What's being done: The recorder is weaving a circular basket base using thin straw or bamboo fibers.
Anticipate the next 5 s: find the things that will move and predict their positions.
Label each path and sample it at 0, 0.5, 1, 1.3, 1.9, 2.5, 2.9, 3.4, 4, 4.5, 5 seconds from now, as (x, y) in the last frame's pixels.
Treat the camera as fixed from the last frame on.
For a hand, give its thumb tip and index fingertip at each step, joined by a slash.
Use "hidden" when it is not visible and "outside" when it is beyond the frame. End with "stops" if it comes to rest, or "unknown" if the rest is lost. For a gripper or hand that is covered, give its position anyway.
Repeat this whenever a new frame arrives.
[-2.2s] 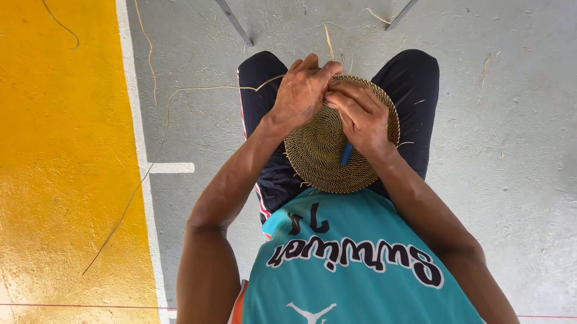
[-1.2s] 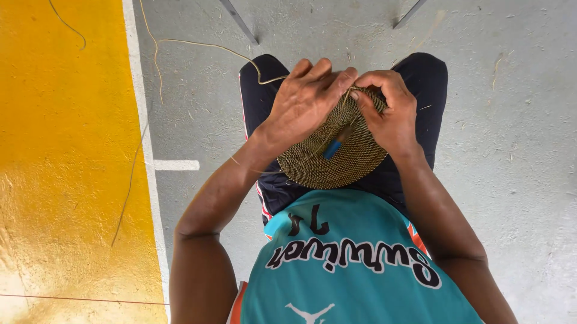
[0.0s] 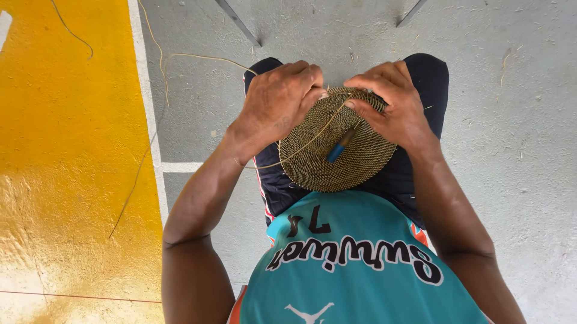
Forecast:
round woven basket base: (337, 139) (330, 142) (334, 150) (332, 152) (333, 152) (331, 149) (331, 148) (334, 146) stops
thin straw weaving strand: (293, 155) (282, 149) (280, 160) (273, 171) (268, 178) (270, 165) (268, 172) (279, 169) (286, 166) (275, 180) (269, 177)
long trailing straw fiber: (166, 90) (161, 101) (156, 70) (138, 68) (163, 140) (150, 146) (168, 126) (171, 106) (161, 116) stops
left hand: (324, 92)/(314, 88) (322, 89)/(311, 88) (328, 101)/(313, 92) (326, 100)/(312, 89) (331, 100)/(319, 88) (336, 95)/(323, 89) (328, 102)/(314, 87) (338, 107)/(333, 85) (343, 99)/(336, 85) (344, 105)/(334, 103) (349, 94)/(347, 87)
right hand: (347, 103)/(349, 86) (352, 108)/(347, 109) (343, 105)/(340, 97) (344, 115)/(339, 107) (347, 110)/(343, 99) (344, 105)/(342, 96) (344, 113)/(342, 89) (349, 112)/(349, 82) (355, 101)/(363, 93) (356, 102)/(366, 103) (365, 106)/(377, 87)

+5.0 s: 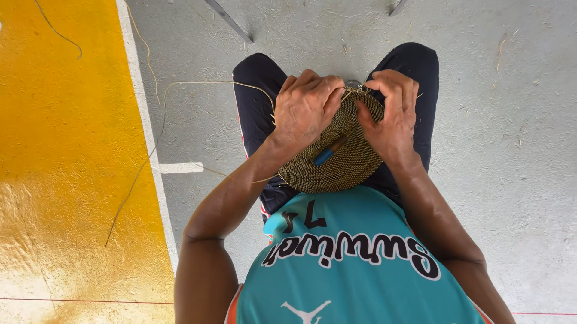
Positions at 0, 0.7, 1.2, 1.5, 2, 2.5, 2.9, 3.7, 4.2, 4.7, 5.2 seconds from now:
thin straw weaving strand: (266, 179) (367, 34) (337, 67) (320, 86) (412, 59) (403, 43) (397, 50) (398, 37) (355, 43) (350, 53) (335, 122)
left hand: (342, 90)/(339, 84) (343, 83)/(336, 78) (337, 81)/(330, 81) (339, 80)/(333, 82) (342, 83)/(334, 80) (343, 84)/(335, 81) (341, 83)/(333, 82) (339, 87)/(342, 79) (340, 86)/(350, 78) (338, 81)/(347, 72) (336, 81)/(344, 72)
right hand: (359, 101)/(370, 82) (356, 76)/(360, 78) unknown

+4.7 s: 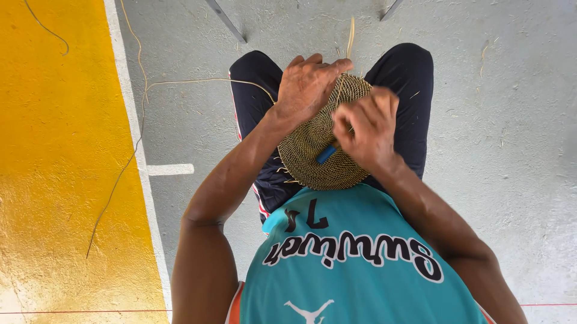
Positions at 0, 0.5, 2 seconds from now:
thin straw weaving strand: (350, 43) (336, 110) (366, 53)
left hand: (337, 73)/(345, 64) (335, 73)/(343, 64) (328, 74)/(332, 60)
right hand: (340, 106)/(345, 106) (321, 142)/(316, 136) (349, 54)/(347, 56)

